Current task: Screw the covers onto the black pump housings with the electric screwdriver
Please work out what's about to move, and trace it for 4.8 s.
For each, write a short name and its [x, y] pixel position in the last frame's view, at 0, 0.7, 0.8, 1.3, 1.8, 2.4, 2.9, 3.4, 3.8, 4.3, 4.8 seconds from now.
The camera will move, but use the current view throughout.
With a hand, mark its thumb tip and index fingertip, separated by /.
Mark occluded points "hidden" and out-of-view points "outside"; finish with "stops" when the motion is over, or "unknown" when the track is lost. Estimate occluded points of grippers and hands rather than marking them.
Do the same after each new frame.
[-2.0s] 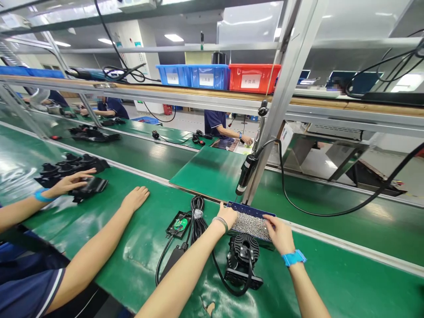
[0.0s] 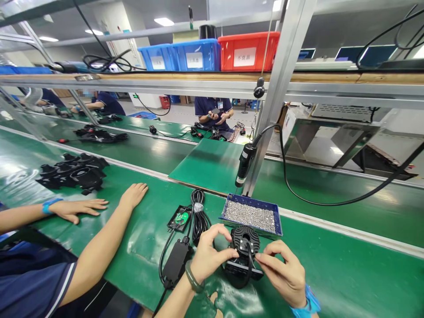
black electric screwdriver: [244, 164] [244, 164] [244, 164] [244, 164] [244, 164] [244, 164] [244, 164] [235, 171] [320, 177] [309, 205] [319, 214]
left hand: [241, 253]/[231, 242] [244, 218]/[241, 217] [244, 218]/[241, 217] [242, 211]/[243, 212] [239, 225]/[237, 225] [237, 227]/[240, 228] [253, 288]/[243, 233] [253, 281]/[243, 236] [252, 277]/[243, 236] stops
right hand: [263, 256]/[256, 257] [250, 220]/[257, 223] [249, 220]/[256, 224] [253, 218]/[260, 223] [255, 231]/[256, 232] [260, 239]/[253, 236] [262, 208]/[255, 205] [228, 178]/[236, 172] [288, 174]/[297, 158] [380, 203]/[271, 187] [398, 246]/[275, 207]

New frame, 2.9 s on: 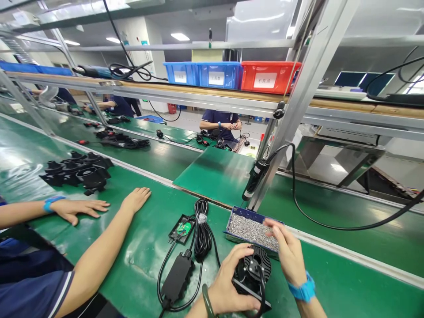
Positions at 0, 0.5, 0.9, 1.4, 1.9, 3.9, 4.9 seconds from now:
black pump housing: [252, 272] [251, 274] [252, 271] [250, 273] [248, 275] [263, 276] [261, 268]
black electric screwdriver: [255, 178] [245, 185] [343, 204] [347, 239] [362, 251] [257, 203] [354, 228]
left hand: [262, 317]/[252, 252] [261, 308]/[251, 255] [260, 303]/[251, 255] [260, 303]/[250, 256] [258, 304]/[249, 257] [284, 310]/[260, 266] [275, 284]/[263, 250]
right hand: [272, 226]/[263, 221] [237, 191]/[245, 185] [308, 196]/[314, 179] outside/[296, 210] outside/[302, 233] [298, 200]/[249, 194] unknown

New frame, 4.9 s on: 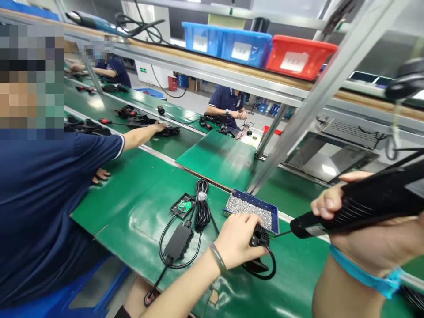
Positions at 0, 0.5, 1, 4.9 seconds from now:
black pump housing: [256, 240] [242, 239] [239, 240] [358, 296]
black electric screwdriver: [364, 203] [373, 207] [367, 218] [264, 171]
coiled black cable with adapter and control box: [201, 205] [201, 205] [201, 205] [196, 244]
left hand: [268, 252]/[261, 226] [260, 263]/[268, 231] [255, 257]/[266, 232] [172, 280]/[169, 232]
right hand: outside/[351, 181] outside/[331, 189] outside/[310, 206] [214, 276]/[215, 252]

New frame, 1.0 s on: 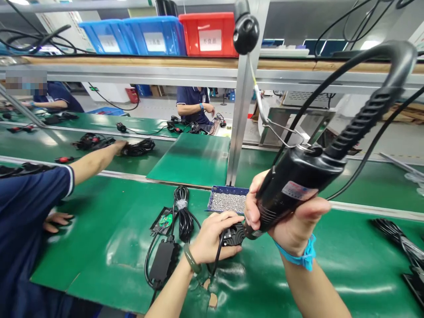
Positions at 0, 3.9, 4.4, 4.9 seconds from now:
black pump housing: [232, 234] [340, 246] stops
black electric screwdriver: [291, 187] [225, 163] stops
coiled black cable with adapter and control box: [184, 213] [185, 257] [194, 270] [327, 274]
left hand: [239, 248]/[244, 220] [169, 303]/[154, 255] unknown
right hand: [326, 202]/[251, 190] [204, 283]/[206, 256] [200, 284]/[192, 280] [322, 276]/[302, 247]

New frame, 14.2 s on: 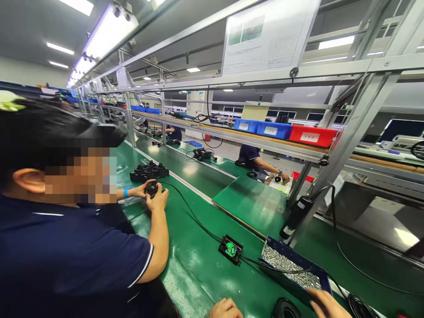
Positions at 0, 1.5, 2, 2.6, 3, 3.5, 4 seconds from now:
black pump housing: [152, 189] [217, 248] [220, 248] [298, 296] [288, 298] [291, 302] [287, 304]
corded black control box with green circuit board: [231, 249] [241, 269] outside outside outside stops
left hand: [238, 303]/[241, 304] [226, 248]/[219, 231] [229, 241]/[221, 226] [313, 309]/[298, 269] [300, 311]/[288, 272] outside/[293, 274] [282, 266]/[279, 267]
right hand: [293, 279]/[290, 281] outside/[277, 315] outside outside [298, 290]/[294, 284] [292, 277]/[292, 284] [303, 270]/[299, 273]

